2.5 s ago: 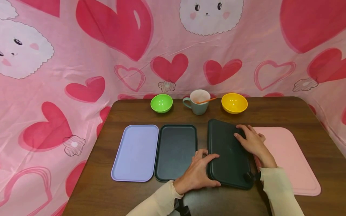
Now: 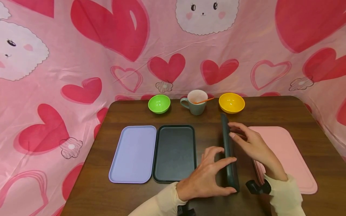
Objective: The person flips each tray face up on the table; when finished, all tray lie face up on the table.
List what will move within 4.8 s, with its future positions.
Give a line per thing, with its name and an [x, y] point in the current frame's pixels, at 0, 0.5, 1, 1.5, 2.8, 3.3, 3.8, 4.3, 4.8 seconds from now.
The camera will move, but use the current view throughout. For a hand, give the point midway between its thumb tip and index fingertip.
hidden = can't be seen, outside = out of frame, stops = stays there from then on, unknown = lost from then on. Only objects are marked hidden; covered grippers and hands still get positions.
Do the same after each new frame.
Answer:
dark green tray: [229, 152] [233, 151] [236, 150] [239, 151] [247, 155] [250, 156] [252, 157] [250, 156] [248, 155]
left hand: [238, 178] [244, 179] [251, 181] [247, 179] [237, 183] [235, 182] [234, 180] [234, 177] [230, 175]
right hand: [230, 129] [233, 130] [235, 138] [243, 138] [257, 143] [266, 144] [271, 148] [274, 148] [271, 147]

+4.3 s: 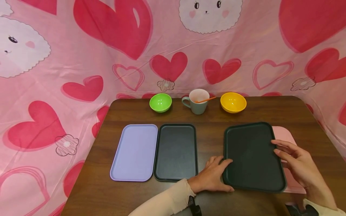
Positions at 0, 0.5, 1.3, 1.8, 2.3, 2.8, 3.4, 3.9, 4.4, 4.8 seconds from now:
dark green tray: [252, 155] [250, 154] [238, 153] [228, 151] [222, 150] [220, 150] stops
left hand: [235, 177] [232, 174] [223, 175] [215, 175] [209, 175] [205, 177] [225, 171] [246, 177] [260, 182] [265, 187]
right hand: [276, 148] [273, 146] [257, 145] [249, 145] [241, 146] [238, 146] [256, 141] [280, 138] [286, 133] [287, 130]

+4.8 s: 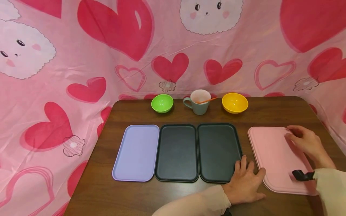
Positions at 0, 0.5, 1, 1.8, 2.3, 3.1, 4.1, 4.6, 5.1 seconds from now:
pink tray: [282, 158] [282, 158] [281, 158] [279, 156] [279, 153] [279, 152] [282, 152] stops
left hand: [267, 188] [275, 186] [277, 181] [276, 176] [277, 169] [281, 170] [293, 178] [299, 181] [307, 186]
right hand: [290, 130] [288, 130] [288, 132] [285, 133] [287, 133] [287, 136] [287, 136] [291, 138] [294, 143]

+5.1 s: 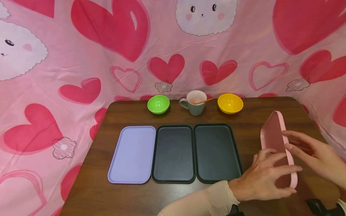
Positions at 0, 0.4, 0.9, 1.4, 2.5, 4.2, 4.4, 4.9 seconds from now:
pink tray: [278, 150] [279, 151] [282, 153] [284, 154] [293, 156] [269, 152] [267, 150] [264, 150]
left hand: [301, 183] [305, 185] [285, 178] [277, 182] [273, 188] [259, 181] [256, 181] [254, 179]
right hand: [288, 141] [289, 142] [292, 139] [296, 141] [324, 147] [291, 151] [289, 150] [285, 151]

